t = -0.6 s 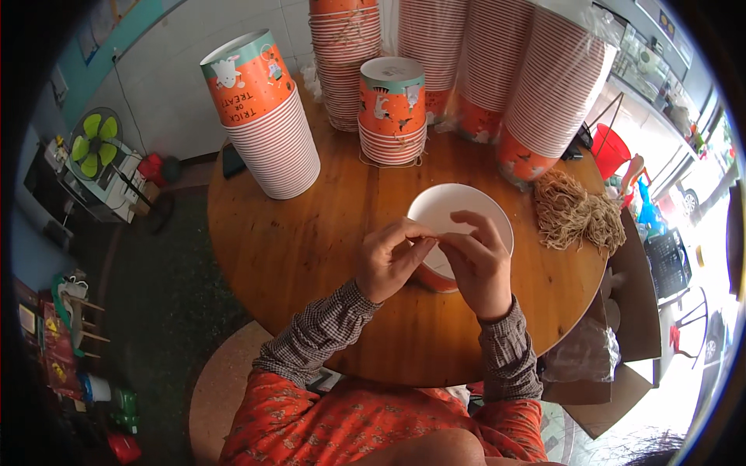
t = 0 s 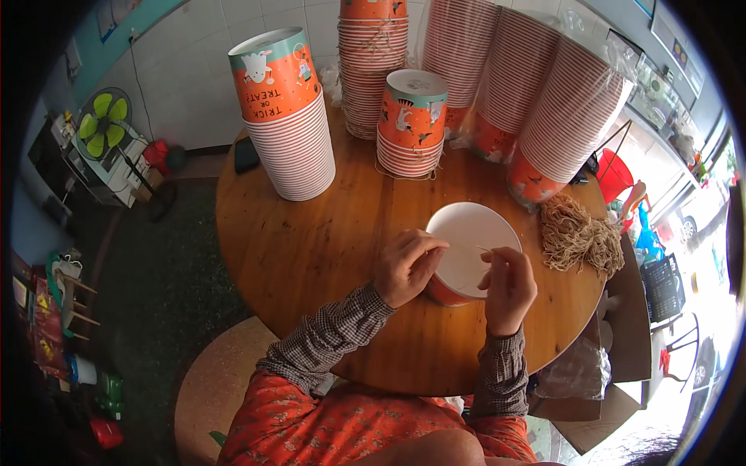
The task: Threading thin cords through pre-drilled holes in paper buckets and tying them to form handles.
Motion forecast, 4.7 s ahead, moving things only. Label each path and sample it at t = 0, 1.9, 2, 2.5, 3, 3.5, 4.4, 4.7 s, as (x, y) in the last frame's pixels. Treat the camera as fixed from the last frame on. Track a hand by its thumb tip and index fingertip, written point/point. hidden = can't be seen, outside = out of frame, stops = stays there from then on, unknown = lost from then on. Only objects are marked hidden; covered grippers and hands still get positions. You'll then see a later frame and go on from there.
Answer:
orange Halloween paper bucket: (469, 253) (474, 234) (475, 235) (485, 220) (459, 217) (475, 223) (483, 229) (483, 229)
thin tan cord: (478, 249) (526, 236) (528, 239) (519, 234) (493, 235) (489, 224) (486, 240) (492, 238)
left hand: (440, 249)/(443, 245) (415, 232)/(424, 229) (418, 235)/(427, 232) (433, 218)/(462, 196) (457, 251)/(469, 238) (458, 245)/(472, 230) (483, 264)/(476, 265) (484, 267)/(481, 261)
right hand: (493, 259)/(492, 254) (597, 269)/(594, 265) (594, 266)/(592, 263) (526, 251)/(522, 252) (503, 261)/(502, 263) (481, 267)/(487, 265) (479, 277)/(488, 273) (484, 273)/(492, 267)

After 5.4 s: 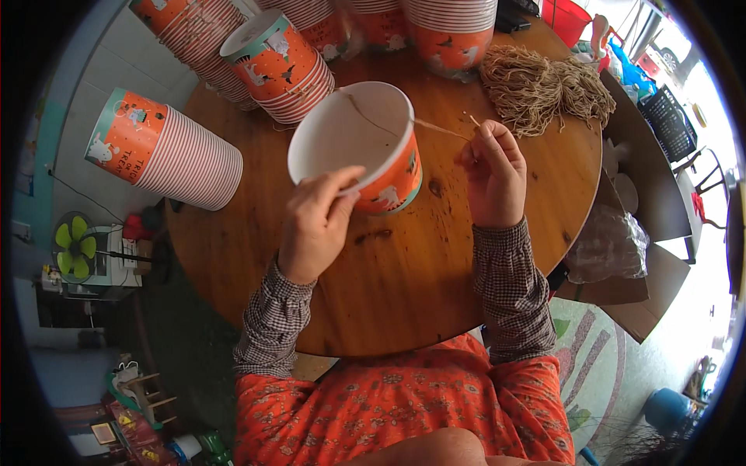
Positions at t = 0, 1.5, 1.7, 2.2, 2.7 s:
orange Halloween paper bucket: (358, 149) (365, 140) (364, 139) (358, 133) (355, 139)
thin tan cord: (414, 121) (374, 155) (379, 155) (370, 151) (387, 117)
left hand: (354, 192)/(356, 172) (358, 179)/(367, 153) (364, 181)/(372, 154) (354, 161)/(357, 149) (358, 166)/(348, 172)
right hand: (484, 129)/(478, 129) (363, 247)/(367, 246) (365, 244)/(366, 242) (380, 217)/(382, 211) (422, 161)/(428, 156)

